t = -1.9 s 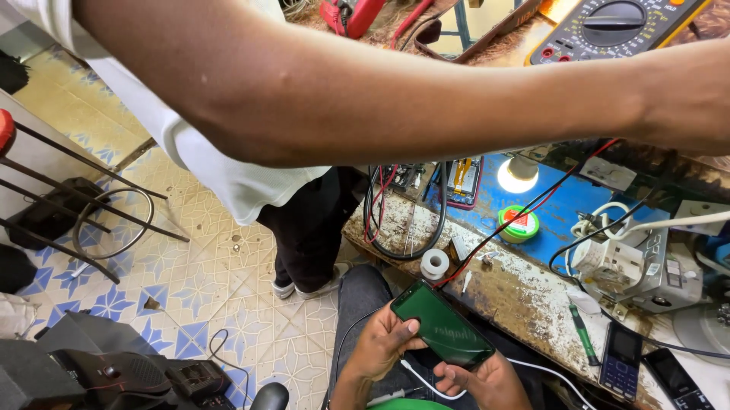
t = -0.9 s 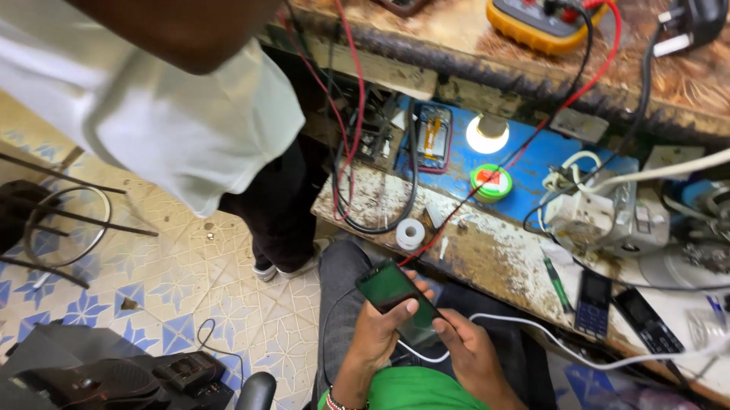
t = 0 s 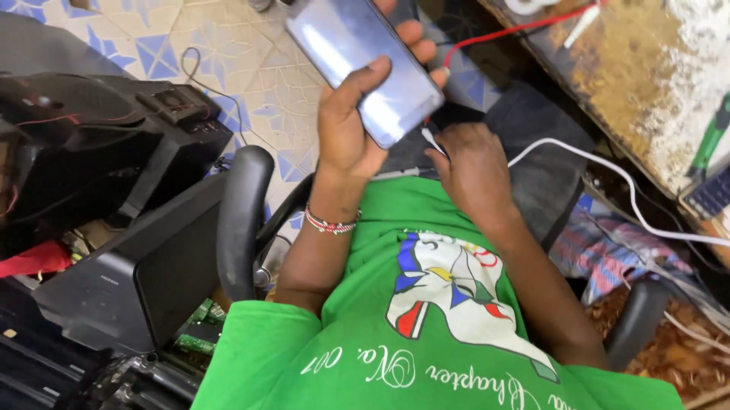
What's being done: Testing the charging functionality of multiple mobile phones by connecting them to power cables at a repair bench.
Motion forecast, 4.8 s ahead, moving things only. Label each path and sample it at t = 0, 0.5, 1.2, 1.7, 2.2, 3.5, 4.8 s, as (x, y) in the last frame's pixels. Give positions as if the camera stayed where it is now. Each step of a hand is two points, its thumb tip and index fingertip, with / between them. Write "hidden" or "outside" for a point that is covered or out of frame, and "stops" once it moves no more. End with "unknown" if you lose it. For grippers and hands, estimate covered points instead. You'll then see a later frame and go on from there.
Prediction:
black touchscreen smartphone: (363, 63) (410, 75) (441, 93) (429, 76) (421, 82) (426, 79) (416, 73)
white charging cable: (527, 149) (542, 149) (554, 126) (566, 173) (566, 180) (578, 187) (584, 164)
left hand: (386, 61)/(385, 9) (410, 77)/(438, 37) (446, 96)/(473, 68) (461, 96)/(460, 25) (454, 97)/(444, 33) (460, 93)/(472, 37) (443, 110)/(443, 65)
right hand: (427, 152)/(438, 147) (459, 156)/(458, 145) (449, 138)/(457, 129) (484, 157)/(486, 155) (476, 155)/(468, 159) (481, 149)/(480, 145) (485, 149)/(482, 145)

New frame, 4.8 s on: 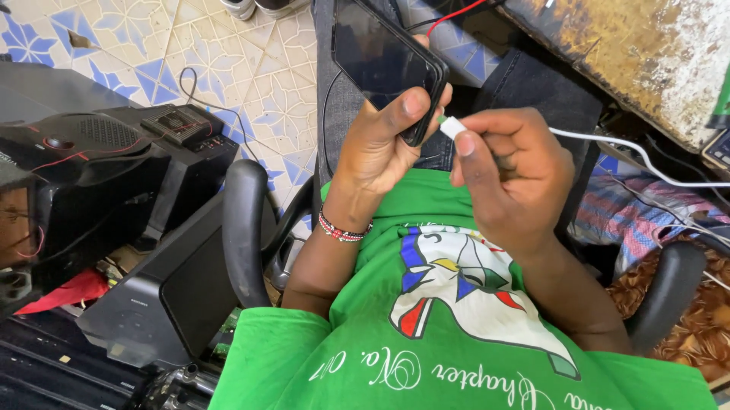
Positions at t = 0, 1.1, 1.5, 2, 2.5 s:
black touchscreen smartphone: (388, 63) (381, 63) (389, 60) (538, 75) (664, 53)
white charging cable: (576, 136) (594, 140) (592, 138) (508, 208) (535, 193)
left hand: (420, 97)/(418, 48) (455, 113)/(437, 93) (462, 113)/(443, 115) (557, 163)/(548, 124) (600, 128)/(614, 96)
right hand: (465, 134)/(464, 129) (473, 128)/(478, 125) (477, 127)/(481, 127) (573, 154)/(546, 143) (651, 130)/(627, 116)

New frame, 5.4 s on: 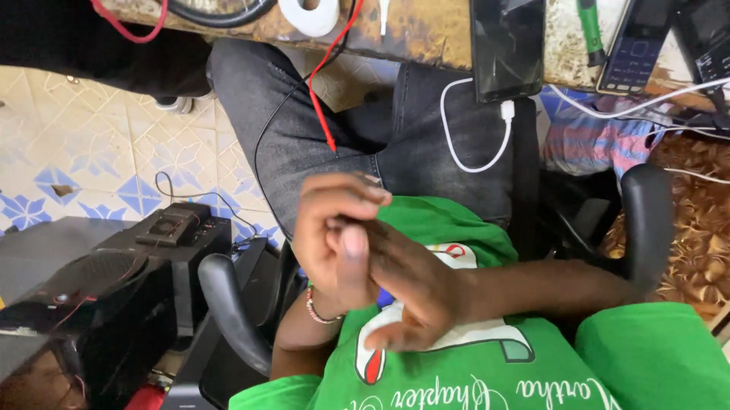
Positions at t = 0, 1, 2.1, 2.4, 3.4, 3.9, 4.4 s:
left hand: (364, 233)/(368, 206) (406, 125)/(396, 109) (406, 126)/(399, 106) (405, 126)/(398, 108) (411, 124)/(399, 108) stops
right hand: (373, 343)/(338, 248) (428, 225)/(405, 197) (428, 222)/(404, 195) (427, 222)/(402, 194) (430, 224)/(409, 199) (429, 215)/(406, 189) (431, 214)/(406, 189)

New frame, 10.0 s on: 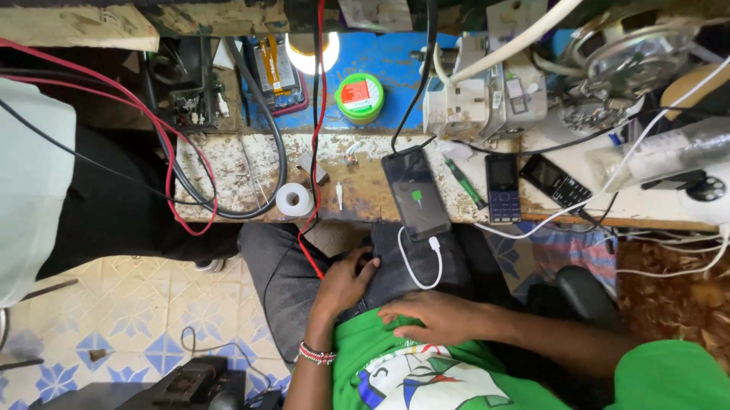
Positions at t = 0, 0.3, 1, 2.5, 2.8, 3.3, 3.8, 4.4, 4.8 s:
left hand: (375, 262)/(371, 250) (376, 261)/(372, 249) (373, 265)/(372, 250) (368, 266)/(365, 252) (367, 265)/(363, 250) (362, 261)/(361, 246) (359, 263)/(359, 249) (365, 270)/(361, 255) (362, 264)/(362, 249)
right hand: (395, 334)/(377, 316) (396, 333)/(378, 317) (396, 329)/(377, 313) (306, 244)/(301, 229) (228, 177)/(240, 147) (215, 92)/(213, 83) (138, 68)/(127, 44) (464, 215)/(455, 226) (365, 249)/(382, 254)

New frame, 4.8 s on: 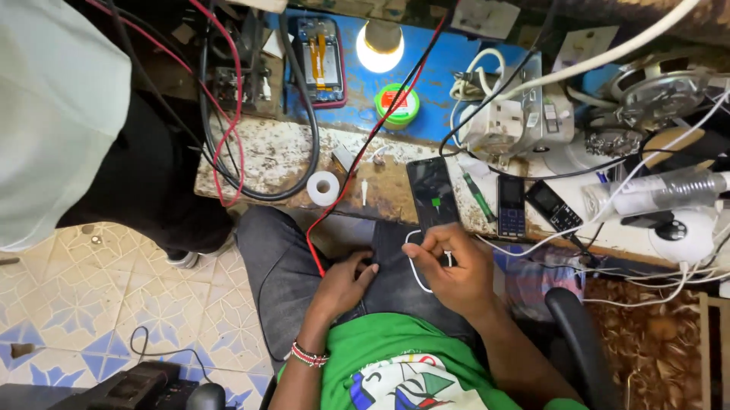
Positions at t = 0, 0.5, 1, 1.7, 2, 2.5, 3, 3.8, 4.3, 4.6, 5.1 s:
right hand: (410, 241)/(425, 248) (435, 269)/(438, 279) (485, 235)/(483, 239) (555, 231)/(566, 212) (553, 239)/(565, 215) (546, 230)/(577, 212) stops

